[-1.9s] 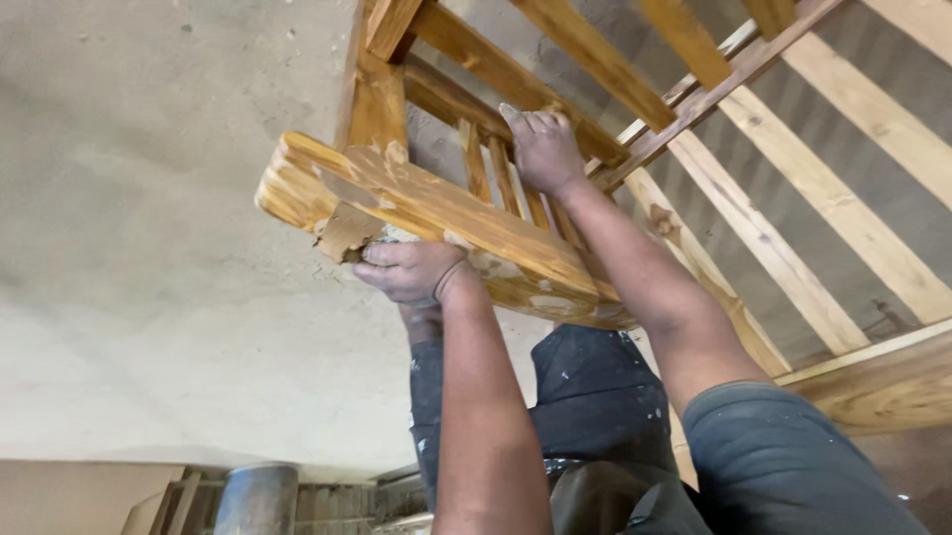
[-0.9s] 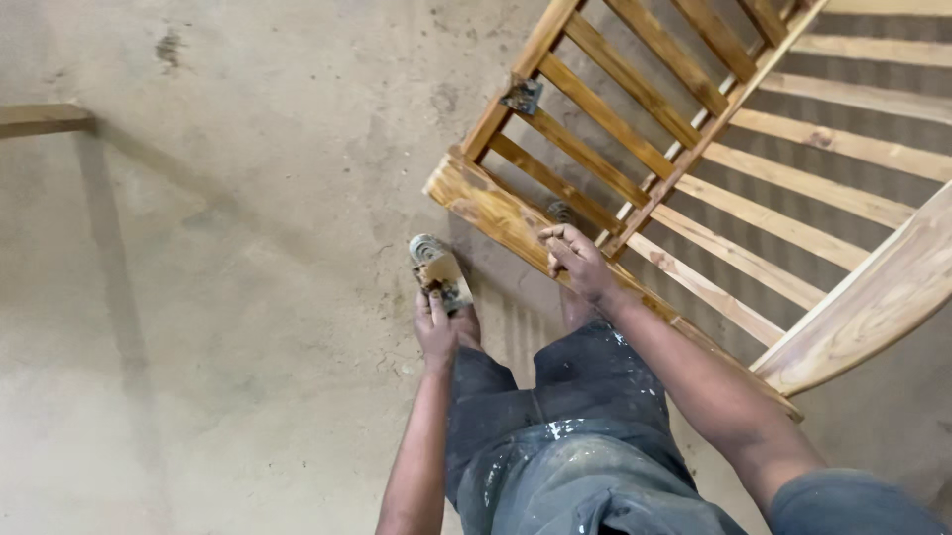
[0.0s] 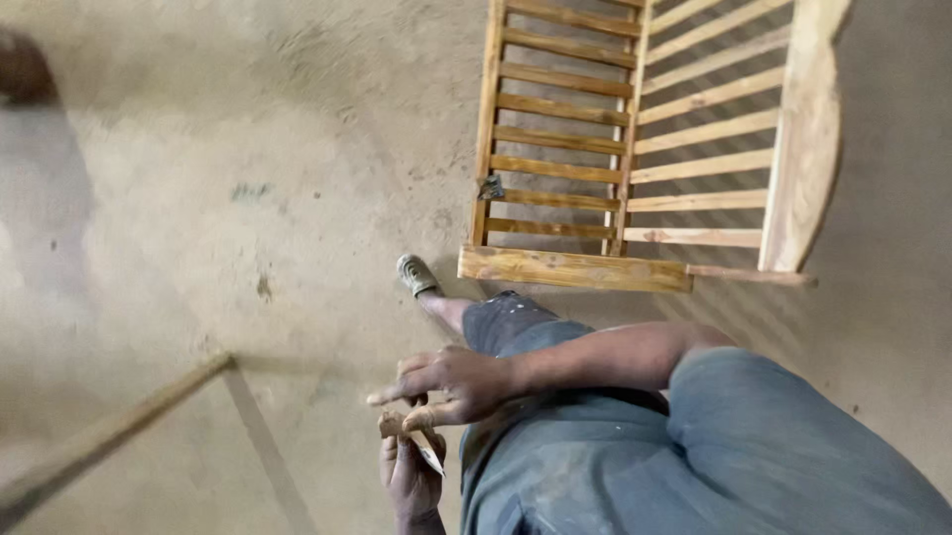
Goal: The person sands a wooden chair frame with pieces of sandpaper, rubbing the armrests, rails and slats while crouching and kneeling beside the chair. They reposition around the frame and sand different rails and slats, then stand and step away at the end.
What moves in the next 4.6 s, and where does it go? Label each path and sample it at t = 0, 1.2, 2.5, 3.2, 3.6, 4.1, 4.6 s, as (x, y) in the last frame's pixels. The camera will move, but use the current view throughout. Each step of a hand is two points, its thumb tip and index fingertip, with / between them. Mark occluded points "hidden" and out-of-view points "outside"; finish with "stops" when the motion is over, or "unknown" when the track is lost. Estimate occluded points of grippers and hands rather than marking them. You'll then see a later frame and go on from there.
wide metal scraper with brown putty: (412, 438) (317, 84) outside (621, 70) (773, 66) (800, 98) (805, 93)
left hand: (399, 432)/(406, 415) (295, 82)/(309, 78) outside (620, 53)/(619, 67) (774, 55)/(770, 59) (808, 86)/(792, 83) (809, 83)/(796, 79)
right hand: (415, 428)/(380, 404) (413, 167)/(427, 160) outside (613, 175)/(609, 176) (696, 228)/(680, 231) (745, 263)/(769, 269) (730, 278)/(750, 279)

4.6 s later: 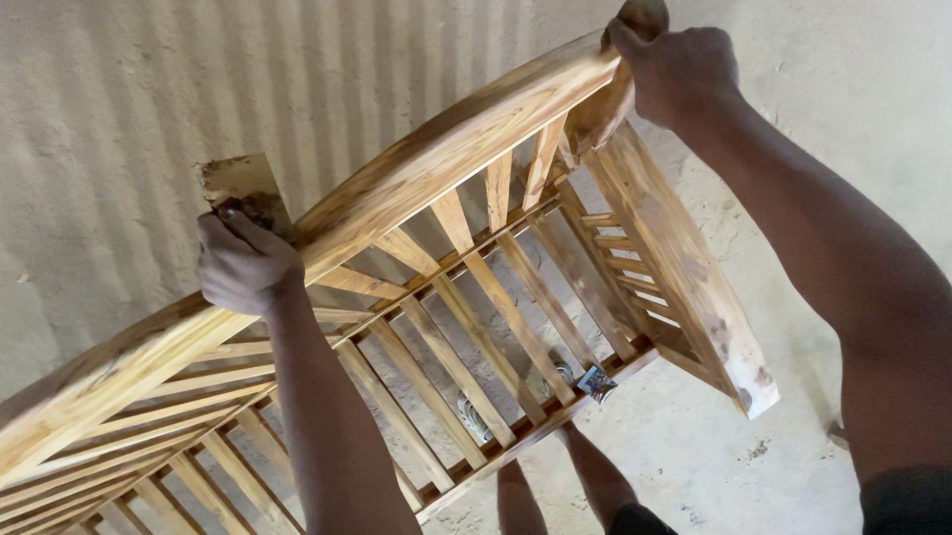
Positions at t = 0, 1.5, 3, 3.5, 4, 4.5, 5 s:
wide metal scraper with brown putty: (244, 195) (219, 203) (217, 201) (223, 201) (229, 201) (433, 399) (542, 440)
left hand: (229, 208)/(234, 227) (205, 231)/(217, 232) (198, 232)/(208, 226) (205, 230)/(215, 226) (211, 245)/(213, 238) (404, 413)/(410, 407) (526, 438)/(538, 423)
right hand: (650, 81)/(620, 36) (619, 118)/(637, 85) (620, 132)/(629, 107) unknown

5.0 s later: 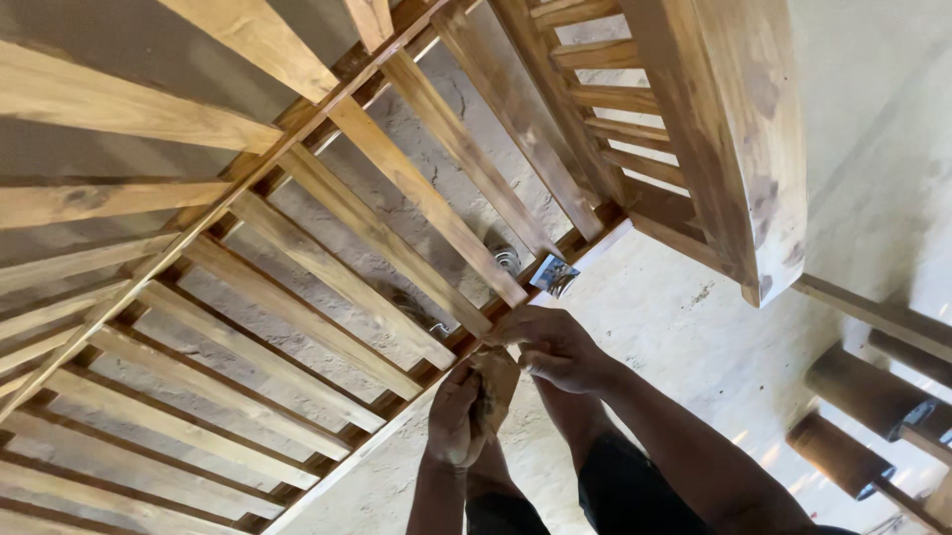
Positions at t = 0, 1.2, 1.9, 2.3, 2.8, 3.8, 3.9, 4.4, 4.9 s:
wide metal scraper with brown putty: (494, 382) (368, 324) (364, 326) (364, 324) (368, 321) stops
small scraper with blue grip: (553, 275) (550, 270) (543, 256) (514, 207) (501, 75) (459, 41) (455, 25) (442, 28) (458, 57)
left hand: (471, 385)/(485, 356) (365, 332)/(363, 327) (362, 333)/(358, 335) (362, 331)/(367, 332) (362, 323)/(370, 325) stops
right hand: (521, 366)/(491, 342) (551, 279)/(566, 244) (539, 259)/(548, 250) (535, 223)/(522, 201) (509, 99)/(502, 67) (488, 48)/(457, 30) (484, 36)/(462, 18) (458, 35)/(436, 14) (498, 65)/(458, 53)

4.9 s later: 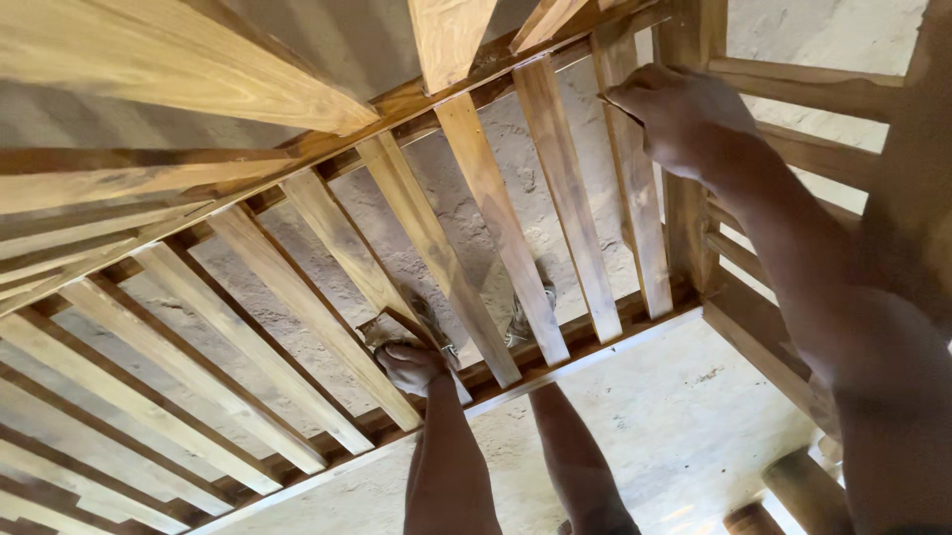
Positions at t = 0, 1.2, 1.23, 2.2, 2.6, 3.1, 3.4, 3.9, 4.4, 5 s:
small scraper with blue grip: (622, 104) (629, 63) (627, 82) (623, 72) (621, 67) (560, 105) (537, 94) (551, 100) (599, 222) (668, 280)
right hand: (654, 122)/(611, 92) (653, 105)/(605, 66) (655, 109)/(607, 73) unknown

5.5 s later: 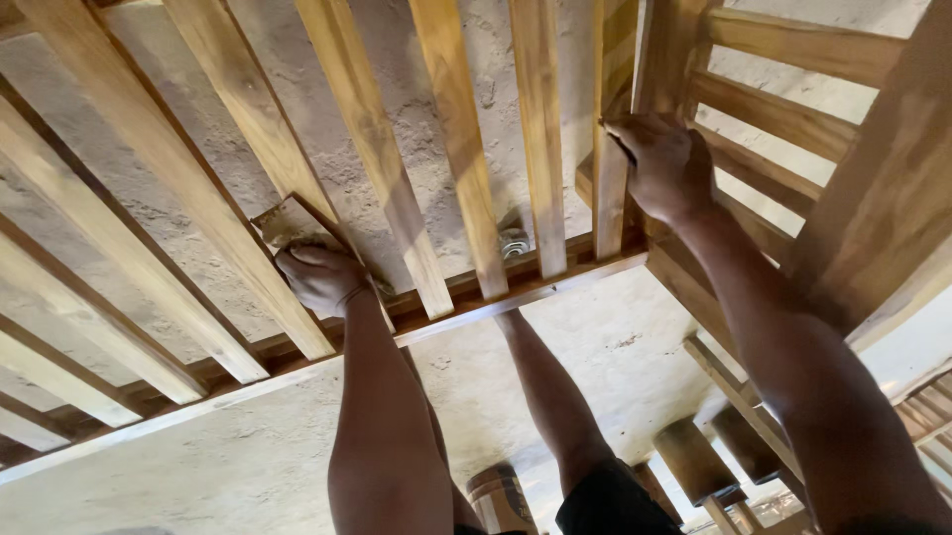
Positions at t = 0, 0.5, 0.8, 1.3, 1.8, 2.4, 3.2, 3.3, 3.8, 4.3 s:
small scraper with blue grip: (617, 140) (619, 221) (639, 244) (617, 255) (612, 279) (616, 286) (641, 244) (630, 277) (640, 210) (611, 273)
right hand: (630, 141)/(610, 115) (629, 230)/(609, 203) (628, 272)/(616, 244) (633, 263)/(611, 242) (632, 285)/(603, 268) (632, 282)/(630, 270) (656, 241)/(647, 226) (638, 260)/(633, 243) (635, 223)/(627, 195) (623, 278)/(594, 263)

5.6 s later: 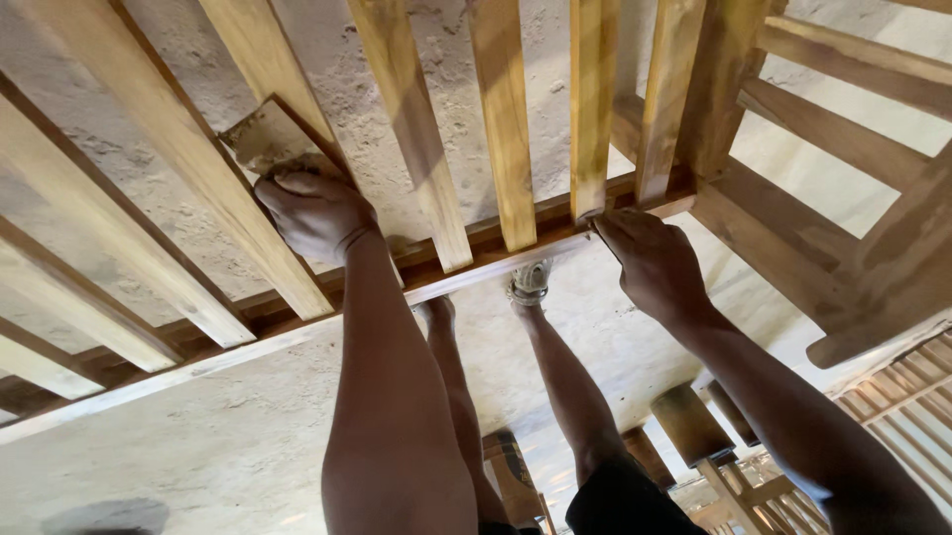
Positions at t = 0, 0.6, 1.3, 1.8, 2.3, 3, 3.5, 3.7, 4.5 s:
wide metal scraper with brown putty: (271, 143) (273, 142) (274, 142) (275, 147) (277, 145) (275, 145) (273, 140) (271, 136) (445, 354)
small scraper with blue grip: (605, 236) (592, 242) (600, 230) (596, 250) (598, 231) (608, 215) (610, 186) (649, 140) (626, 375)
left hand: (279, 172)/(275, 173) (279, 175)/(273, 174) (280, 174)/(275, 173) (279, 175)/(273, 176) (281, 175)/(279, 177) (281, 175)/(275, 176) (281, 169)/(273, 171) (277, 162)/(274, 167) (432, 364)/(451, 348)
right hand: (629, 248)/(598, 216) (608, 249)/(584, 220) (627, 237)/(588, 233) (616, 249)/(603, 226) (611, 208)/(601, 200) (613, 226)/(605, 201) (620, 186)/(603, 160) (674, 146)/(666, 110) (644, 378)/(642, 366)

